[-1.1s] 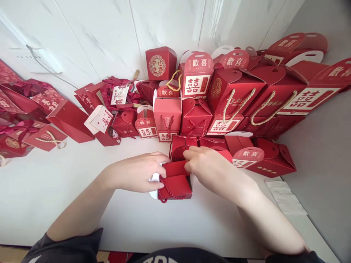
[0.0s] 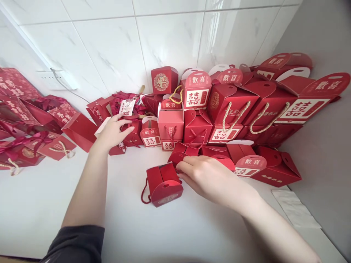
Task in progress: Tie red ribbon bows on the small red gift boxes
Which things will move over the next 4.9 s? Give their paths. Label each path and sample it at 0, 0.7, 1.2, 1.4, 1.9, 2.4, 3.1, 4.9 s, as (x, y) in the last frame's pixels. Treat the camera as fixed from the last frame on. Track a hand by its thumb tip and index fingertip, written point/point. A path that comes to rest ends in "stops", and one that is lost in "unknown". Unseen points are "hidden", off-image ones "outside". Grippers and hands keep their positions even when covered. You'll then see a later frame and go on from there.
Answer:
red satin ribbon: hidden hidden hidden hidden (150, 88) (189, 143) (201, 137) (312, 119)
right hand: (183, 172)/(187, 178) (187, 172)/(192, 178) (187, 172)/(191, 177) (189, 170)/(193, 176) (189, 165)/(189, 168) (194, 137)/(189, 131) (208, 130)/(207, 122) (275, 127)/(266, 106)

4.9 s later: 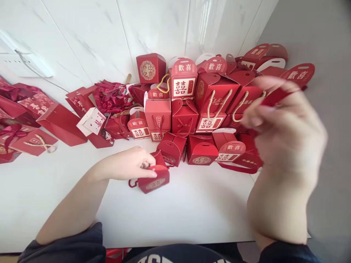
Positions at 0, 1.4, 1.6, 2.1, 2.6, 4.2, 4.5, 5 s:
small red gift box with red rope handles: (154, 175) (160, 175) (161, 175) (161, 174) (164, 176) stops
red satin ribbon: (271, 102) (173, 162) (171, 162) (175, 161) (177, 172) (179, 171) (169, 171) (164, 164)
left hand: (158, 173)/(145, 176) (163, 160)/(167, 164) (166, 162)/(166, 166) (157, 166)/(153, 155) (152, 167)/(159, 156) (160, 172)/(154, 165) (161, 177)/(150, 168) (139, 168)/(135, 174)
right hand: (245, 112)/(237, 92) (184, 162)/(182, 172) (175, 168)/(178, 172) (175, 158)/(177, 154) (164, 163)/(164, 170) unknown

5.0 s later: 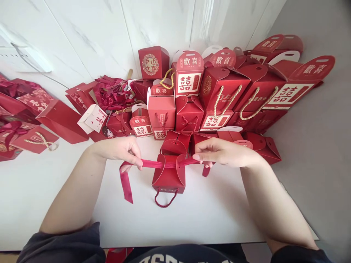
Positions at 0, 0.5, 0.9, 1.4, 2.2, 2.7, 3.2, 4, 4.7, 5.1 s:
small red gift box with red rope handles: (169, 175) (170, 175) (170, 175) (170, 175) (170, 175) (179, 178) (183, 182) (198, 182) (195, 182) (195, 183)
red satin ribbon: (169, 164) (177, 164) (175, 145) (177, 146) (177, 147) (209, 135) (216, 134) (223, 127) (193, 149) (196, 152)
left hand: (142, 167)/(138, 173) (134, 125)/(143, 126) (177, 131)/(172, 127) (183, 131)/(175, 133) (178, 138)/(177, 125) (176, 184)/(190, 158) (181, 191)/(185, 174) (197, 181)/(201, 181) (198, 179)/(201, 176) (199, 179)/(201, 176)
right hand: (194, 159)/(204, 164) (219, 110)/(227, 111) (185, 114)/(183, 121) (190, 117)/(188, 123) (184, 123)/(186, 132) (235, 108)/(237, 126) (227, 113)/(237, 135) (230, 112)/(241, 136) (208, 141)/(205, 148) (200, 163)/(196, 164)

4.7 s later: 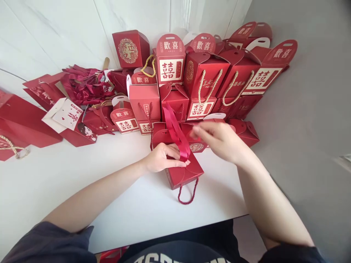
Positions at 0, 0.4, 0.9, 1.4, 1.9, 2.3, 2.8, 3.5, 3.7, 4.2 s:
small red gift box with red rope handles: (184, 169) (184, 171) (185, 166) (182, 177) (180, 166) (180, 166) (183, 167) (185, 167) stops
red satin ribbon: (179, 137) (182, 140) (183, 159) (168, 173) (183, 157) (186, 160) (189, 163) stops
left hand: (187, 167)/(189, 164) (187, 167)/(189, 164) (190, 157)/(189, 163) (186, 165)/(182, 167) (185, 162)/(190, 163) (183, 162)/(189, 163) (184, 166)/(187, 166) (183, 155)/(186, 158) stops
right hand: (193, 127)/(191, 136) (187, 151)/(183, 153) (171, 184)/(167, 187) (173, 177)/(168, 171) (195, 172)/(204, 174) (191, 175)/(191, 175) (195, 156)/(194, 159) (192, 157)/(187, 157) (195, 153)/(190, 151) (196, 154)/(188, 152)

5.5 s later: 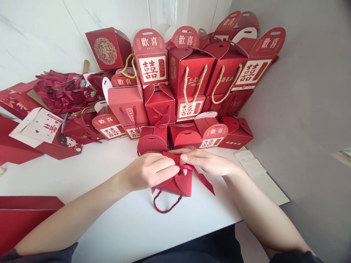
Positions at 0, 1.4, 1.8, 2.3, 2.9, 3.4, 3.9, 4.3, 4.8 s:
small red gift box with red rope handles: (175, 179) (172, 183) (171, 179) (167, 183) (173, 181) stops
red satin ribbon: (186, 167) (172, 177) (166, 175) (173, 171) (171, 168) (167, 174) (171, 171) (170, 172) (165, 172)
left hand: (175, 168)/(176, 173) (161, 176)/(146, 180) (146, 179)/(142, 190) (156, 176)/(159, 180) (174, 176)/(178, 167) (176, 173)/(175, 171) (177, 169)/(165, 166) (177, 164)/(165, 164) (177, 174)/(169, 165)
right hand: (181, 158)/(186, 174) (187, 173)/(198, 177) (189, 172)/(202, 175) (188, 170)/(200, 173) (191, 176)/(183, 171) (176, 173)/(168, 168) (180, 159)/(181, 163) (178, 168)/(178, 171) (181, 171)/(176, 175)

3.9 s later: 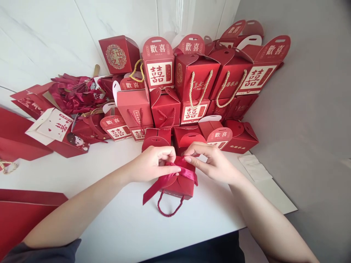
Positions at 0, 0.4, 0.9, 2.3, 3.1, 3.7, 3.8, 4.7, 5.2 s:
red satin ribbon: (175, 172) (174, 172) (169, 172) (185, 177) (178, 173) (174, 169) stops
left hand: (182, 170)/(170, 166) (181, 165)/(170, 165) (182, 175)/(174, 165) (176, 174)/(174, 177) (172, 169)/(166, 172) (160, 168)/(157, 170) (159, 168)/(162, 167) (153, 165)/(163, 174) (157, 161)/(166, 163)
right hand: (185, 160)/(186, 164) (183, 169)/(183, 172) (185, 172)/(180, 176) (179, 171)/(178, 168) (180, 170)/(182, 172) (194, 167)/(195, 166) (192, 167)/(191, 164) (183, 167)/(187, 169) (183, 166)/(185, 169)

